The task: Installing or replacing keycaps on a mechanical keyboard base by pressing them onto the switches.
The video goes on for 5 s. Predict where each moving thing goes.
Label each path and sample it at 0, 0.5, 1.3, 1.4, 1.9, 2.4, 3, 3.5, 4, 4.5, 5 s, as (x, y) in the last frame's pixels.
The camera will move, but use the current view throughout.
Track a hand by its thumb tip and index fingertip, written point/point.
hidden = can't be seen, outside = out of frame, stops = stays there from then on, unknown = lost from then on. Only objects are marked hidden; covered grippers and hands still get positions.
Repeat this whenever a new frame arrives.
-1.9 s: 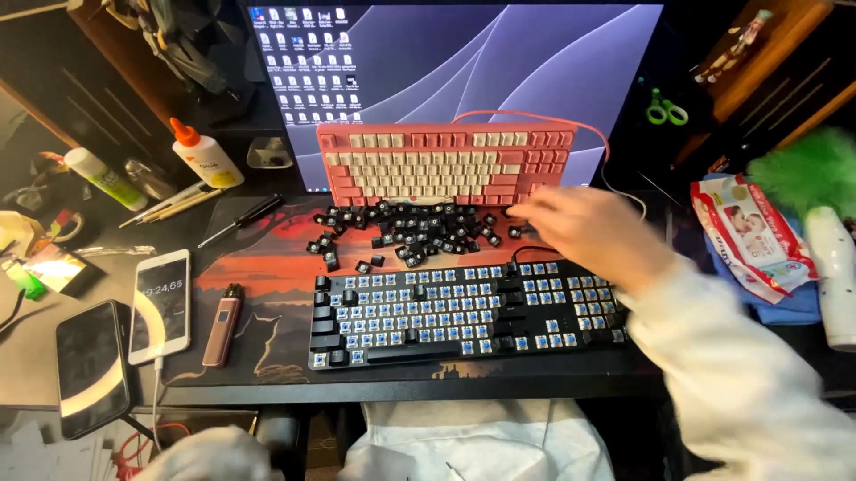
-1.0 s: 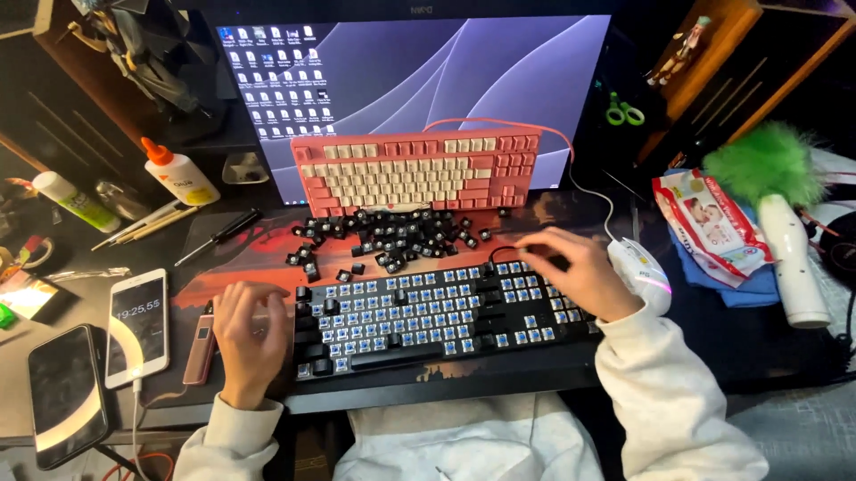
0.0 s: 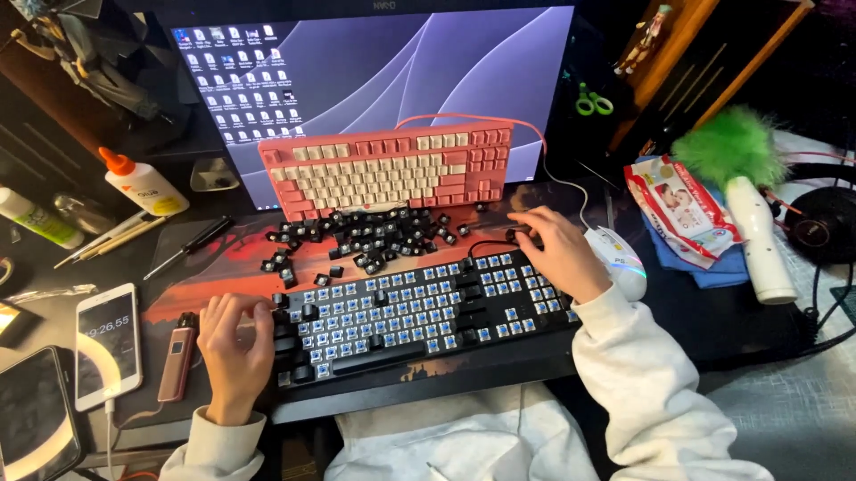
black keycap: (512, 237) (507, 234) (486, 274) (486, 277) (487, 276) (487, 277) (485, 277) (482, 272) stops
left hand: (260, 305)/(269, 314) (261, 307)/(270, 316) (263, 306)/(272, 315) (264, 306)/(274, 316) (267, 304)/(280, 315) (272, 305)/(282, 312) (273, 304)/(283, 313) (288, 307)/(291, 303) (327, 355)/(295, 292) (325, 388)/(300, 282) (317, 397)/(294, 293)
right hand: (517, 235)/(511, 218) (508, 247)/(502, 227) (493, 282)/(484, 270) (492, 283)/(486, 272) (490, 280)/(488, 273) (490, 278)/(485, 273) (491, 281)/(493, 280) (491, 358)/(467, 255) (515, 334)/(507, 233) (578, 310)/(555, 235) (595, 261)/(577, 215)

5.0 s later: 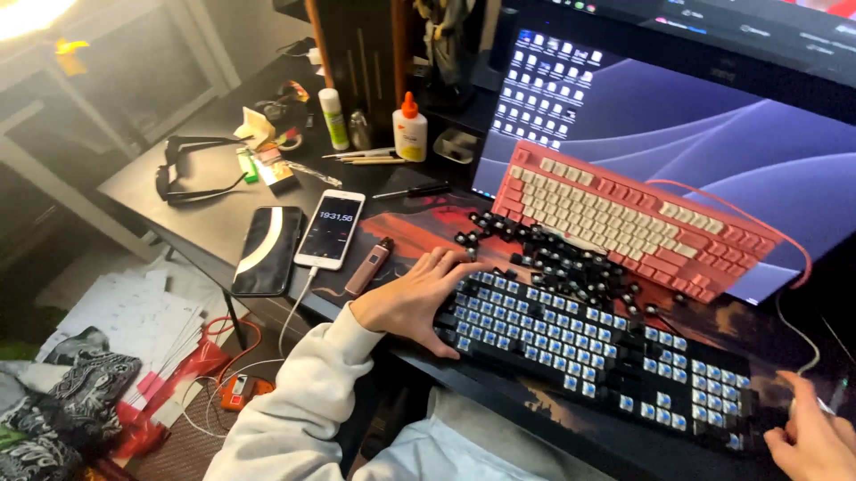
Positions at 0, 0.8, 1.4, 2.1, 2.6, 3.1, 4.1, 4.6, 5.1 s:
black keycap: (499, 269) (499, 269) (502, 267) (539, 268) (560, 274) (562, 280) (561, 294) (560, 290) (523, 301)
left hand: (457, 359)/(491, 267) (467, 352)/(494, 265) (475, 281)/(486, 269) (475, 281)/(483, 271) (474, 280)/(483, 269) (475, 280)/(486, 269) (475, 278)/(483, 269) (474, 278)/(484, 268) (470, 270)/(481, 267)
right hand: (775, 430)/(780, 369) (671, 296)/(688, 324) (513, 271)/(511, 261) (547, 269)/(533, 249) (565, 285)/(569, 248) (558, 289)/(561, 273) (554, 299)/(559, 285) (555, 297)/(557, 281) (523, 308)/(513, 292)

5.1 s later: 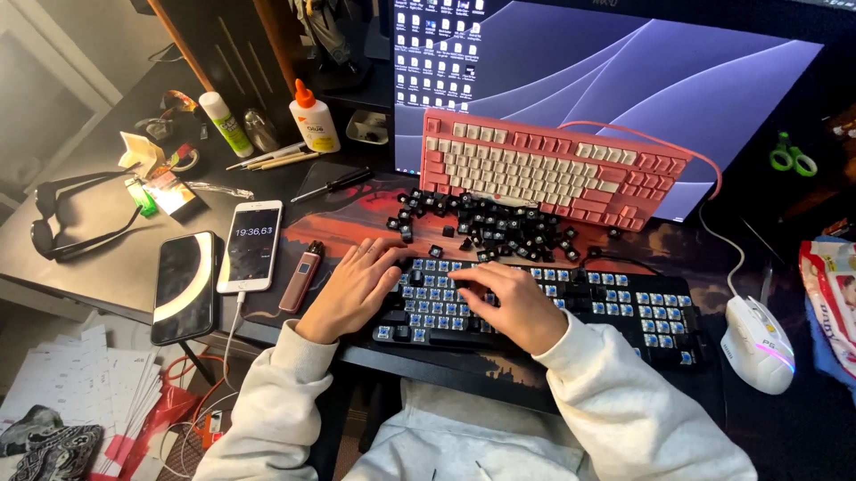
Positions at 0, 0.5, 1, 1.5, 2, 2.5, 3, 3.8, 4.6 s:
black keycap: (459, 283) (451, 293) (426, 301) (419, 304) (418, 303) (418, 304) (420, 308) hidden hidden
black keycap: (448, 231) (448, 231) (448, 231) (448, 231) (448, 231) (448, 231) (439, 234) (451, 268) (445, 279)
left hand: (399, 267)/(413, 258) (399, 267)/(412, 261) (401, 283)/(406, 295) (413, 300)/(411, 311) (415, 301)/(407, 311) (415, 302)/(406, 311) (407, 296)/(415, 304) (410, 290)/(424, 286) (405, 278)/(421, 271)
right hand: (462, 290)/(448, 276) (452, 302)/(450, 290) (429, 309)/(429, 295) (424, 312)/(432, 304) (422, 311)/(432, 305) (427, 308)/(431, 304) (424, 247)/(428, 239) (449, 273)/(442, 261) (441, 285)/(442, 278)

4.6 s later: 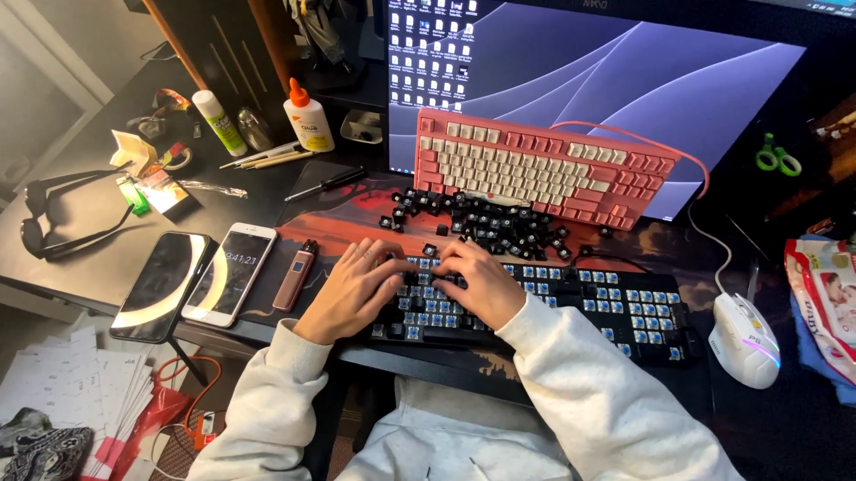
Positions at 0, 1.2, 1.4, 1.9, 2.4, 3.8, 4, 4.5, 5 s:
left hand: (400, 275)/(416, 268) (388, 259)/(391, 246) (387, 258)/(391, 246) (387, 258)/(392, 248) (388, 259)/(393, 248) (408, 206)/(411, 190) (420, 212)/(411, 193) (419, 209)/(417, 201) (432, 219)/(432, 203)
right hand: (435, 283)/(436, 275) (453, 240)/(452, 230) (455, 246)/(455, 233) (445, 243)/(441, 228) (467, 232)/(464, 219) (486, 246)/(479, 228) (518, 245)/(513, 231) (516, 253)/(515, 235) (530, 250)/(523, 235)

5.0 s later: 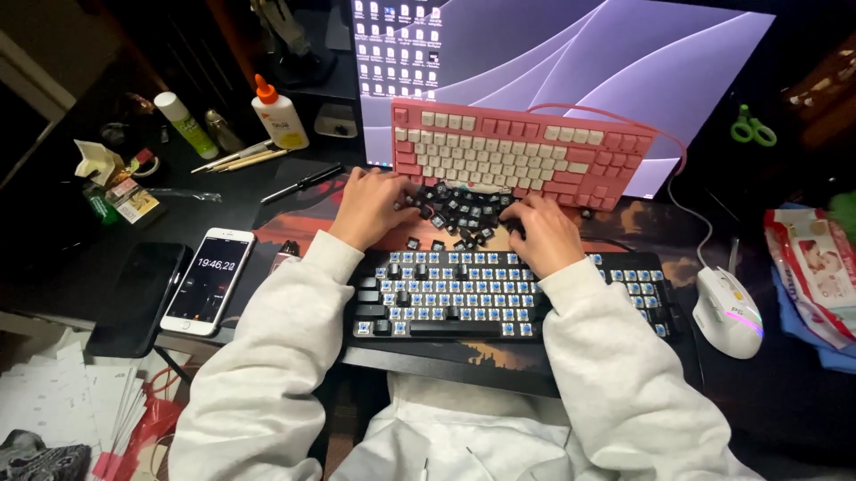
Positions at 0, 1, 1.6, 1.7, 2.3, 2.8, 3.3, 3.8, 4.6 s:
black keycap: hidden hidden hidden hidden hidden (466, 221) (468, 219) (461, 222) (397, 300)
left hand: (412, 211)/(412, 196) (401, 200)/(404, 192) (422, 212)/(422, 206) (423, 212)/(421, 205) (435, 205)/(432, 200) (461, 221)/(472, 214) (460, 227)/(478, 207) (463, 239)/(463, 221) (413, 159)/(405, 163)
right hand: (513, 237)/(505, 222) (500, 227)/(496, 220) (496, 236)/(494, 226) (494, 237)/(493, 226) (494, 236)/(492, 220) (475, 228)/(469, 213) (477, 224)/(472, 210) (470, 234)/(465, 213) (400, 311)/(399, 298)

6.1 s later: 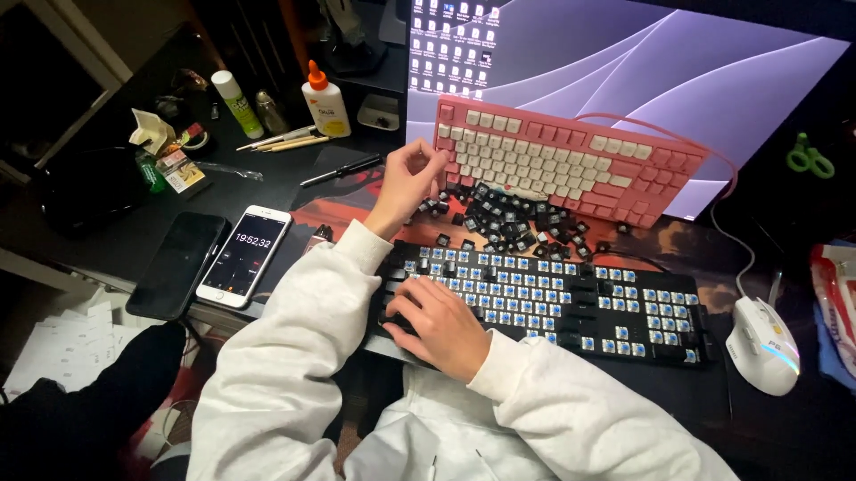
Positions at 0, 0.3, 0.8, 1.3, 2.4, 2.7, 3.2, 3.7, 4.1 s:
left hand: (448, 154)/(441, 170) (449, 154)/(442, 170) (440, 146)/(434, 163) (424, 179)/(420, 176) (446, 232)/(445, 223) (460, 252)/(463, 245) (463, 250)/(465, 247) (441, 199)/(443, 196) (446, 203)/(459, 192)
right hand: (388, 322)/(393, 315) (384, 322)/(395, 321) (383, 323)/(397, 325) (387, 325)/(400, 328) (606, 256)/(605, 253) (593, 249)/(590, 240) (539, 221)/(551, 216) (546, 216)/(553, 212) (555, 234)/(557, 214)

